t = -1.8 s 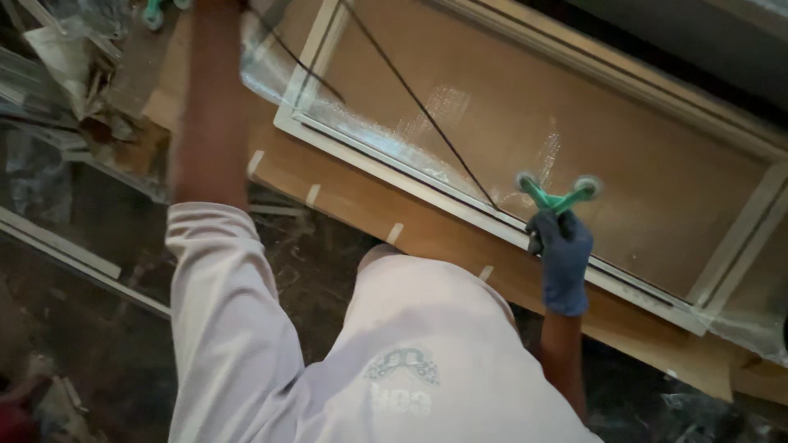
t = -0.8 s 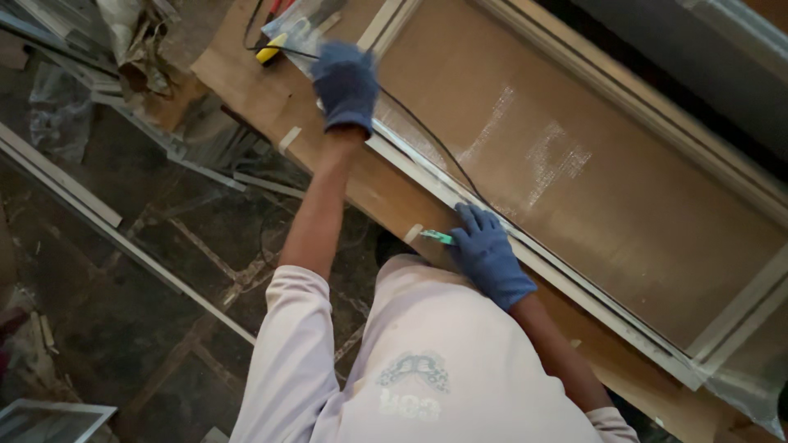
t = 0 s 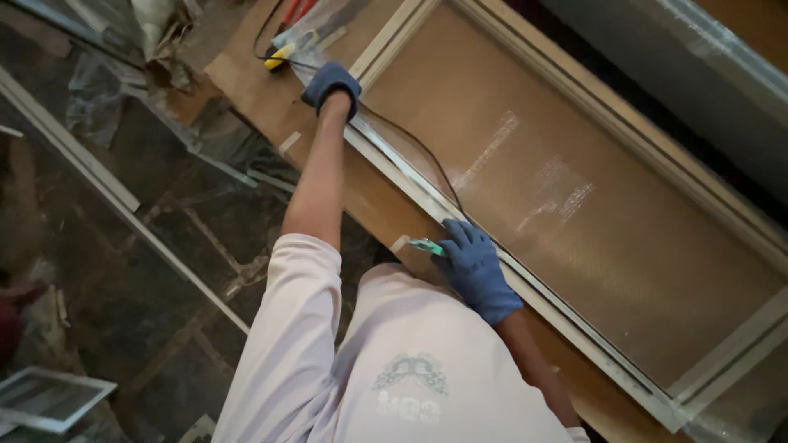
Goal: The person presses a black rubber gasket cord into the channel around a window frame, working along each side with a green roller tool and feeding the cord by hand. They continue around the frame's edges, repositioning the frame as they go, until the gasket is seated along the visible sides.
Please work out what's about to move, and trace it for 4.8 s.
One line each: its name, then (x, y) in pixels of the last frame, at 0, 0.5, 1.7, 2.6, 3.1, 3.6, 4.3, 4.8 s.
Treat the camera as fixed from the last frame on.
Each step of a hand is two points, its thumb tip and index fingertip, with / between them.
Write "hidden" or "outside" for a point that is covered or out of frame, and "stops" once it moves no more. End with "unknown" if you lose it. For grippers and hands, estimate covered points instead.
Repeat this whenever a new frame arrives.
green two-wheeled roller tool: (430, 247) (446, 247) (519, 262) (546, 278) (519, 263) (523, 267) (511, 253) (503, 245)
black rubber gasket cord: (400, 130) (384, 148) (383, 163) (389, 163) (387, 164) (388, 161) stops
left hand: (353, 69)/(342, 70) (336, 83)/(326, 77) (328, 99)/(330, 94) (328, 102)/(333, 99) (327, 103)/(332, 98) (329, 99)/(332, 96) (332, 96)/(335, 96) (331, 93)/(333, 92)
right hand: (437, 258)/(441, 244) (455, 259)/(457, 239) (525, 276)/(532, 270) (542, 284)/(544, 268) (527, 276)/(536, 276) (525, 277)/(540, 280) (515, 266)/(530, 271) (504, 258)/(518, 263)

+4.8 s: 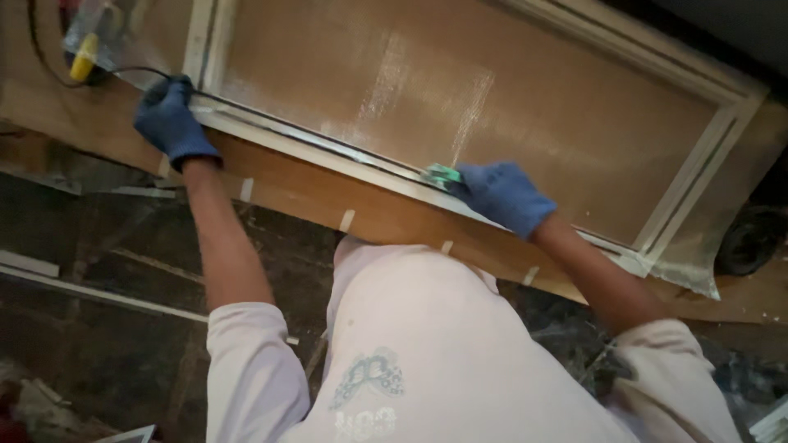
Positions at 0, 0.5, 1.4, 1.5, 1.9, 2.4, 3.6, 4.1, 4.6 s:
green two-wheeled roller tool: (446, 175) (464, 173) (469, 185) (454, 182) (447, 179) (460, 188) (445, 183) (428, 179) (416, 171)
black rubber gasket cord: (283, 123) (290, 126) (289, 124) (286, 124) (284, 132) stops
left hand: (176, 72)/(178, 70) (175, 66)/(173, 63) (175, 79)/(178, 70) (176, 81)/(178, 72) (177, 91)/(180, 84) stops
right hand: (451, 189)/(466, 187) (464, 187)/(473, 182) (469, 194)/(474, 184) (460, 192)/(462, 180) (460, 194)/(461, 180) (460, 197)/(463, 186) (443, 191)/(454, 187) (435, 188)/(446, 183) (423, 183)/(436, 180)

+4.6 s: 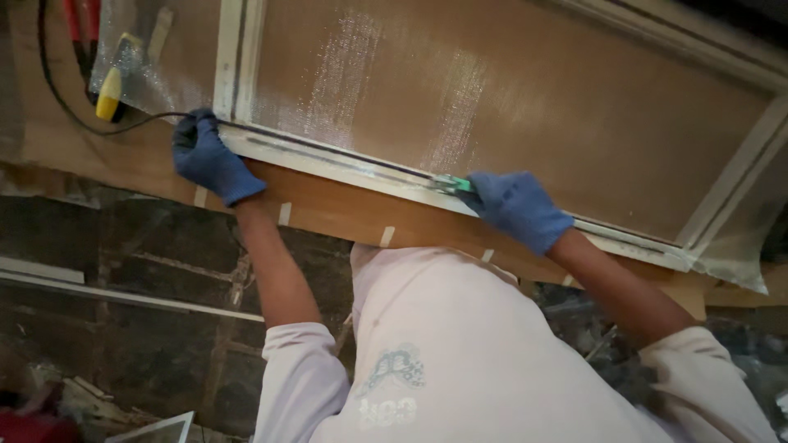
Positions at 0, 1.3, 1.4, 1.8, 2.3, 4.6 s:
green two-wheeled roller tool: (456, 185) (443, 179) (445, 179) (438, 176) (511, 201) (676, 253)
black rubber gasket cord: (314, 145) (313, 138) (314, 138) (309, 138) (314, 144) (339, 161)
right hand: (464, 197)/(477, 192) (448, 188)/(464, 185) (449, 189)/(465, 186) (442, 187)/(453, 180) (510, 208)/(528, 210) (678, 263)/(677, 244)

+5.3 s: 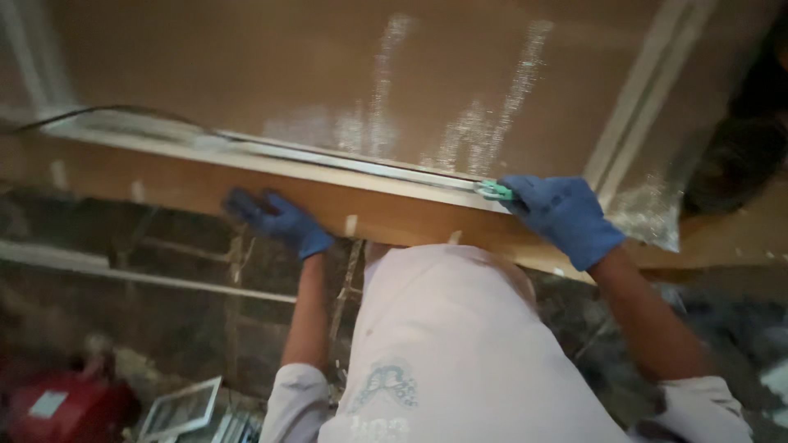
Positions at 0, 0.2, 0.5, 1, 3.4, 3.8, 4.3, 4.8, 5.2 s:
green two-wheeled roller tool: (497, 191) (457, 181) (400, 170) (313, 139) (271, 109) (264, 92) (203, 160) (237, 118) (253, 110)
black rubber gasket cord: (228, 138) (228, 138) (228, 138) (228, 138) (228, 138) (228, 138) (192, 95) (160, 104) (192, 102)
right hand: (509, 202)/(506, 184) (467, 190)/(465, 176) (406, 177)/(411, 169) (318, 145)/(338, 145) (269, 127)/(294, 120) (271, 105)/(287, 102) (219, 169)/(190, 144) (240, 130)/(236, 49) (257, 122)/(248, 56)

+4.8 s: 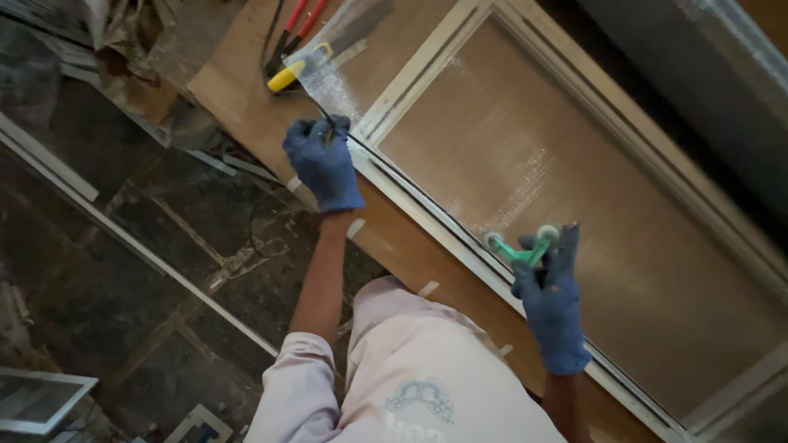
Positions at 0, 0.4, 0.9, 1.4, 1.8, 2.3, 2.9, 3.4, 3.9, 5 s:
green two-wheeled roller tool: (524, 257) (531, 255) (547, 278) (554, 290) (554, 277) (527, 285) (533, 283) (534, 287) (514, 282) (503, 261)
right hand: (520, 266)/(569, 223) (528, 264)/(561, 225) (559, 283)/(554, 247) (533, 289)/(537, 255) (524, 280)/(533, 267) (502, 279)/(509, 271) (512, 276)/(515, 268) (508, 267)/(509, 268) (495, 258)/(498, 262) (481, 243)/(487, 249)

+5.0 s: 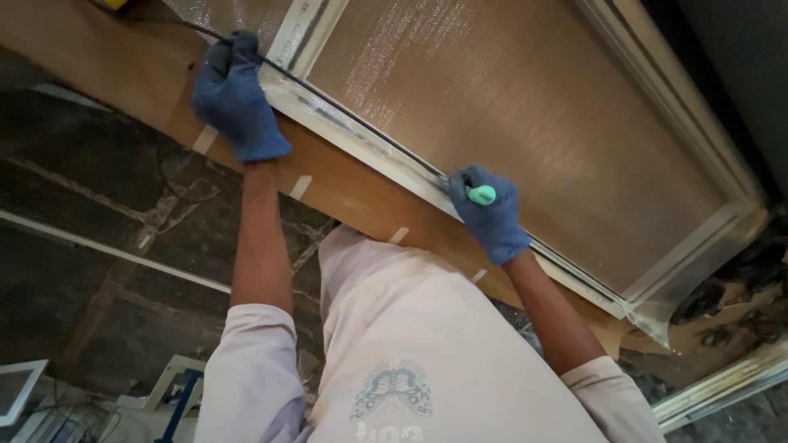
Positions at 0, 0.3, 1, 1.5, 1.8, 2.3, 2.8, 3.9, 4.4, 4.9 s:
green two-wheeled roller tool: (477, 193) (474, 194) (460, 191) (519, 211) (516, 227) (498, 228) (492, 238) (461, 194) (437, 177) (437, 176)
right hand: (451, 176)/(457, 182) (450, 175)/(456, 180) (437, 168)/(442, 174) (507, 207)/(498, 190) (495, 220)/(506, 191) (497, 281)/(500, 217) (509, 236)/(481, 227) (469, 214)/(470, 189) (449, 197)/(442, 173) (444, 193)/(441, 177)

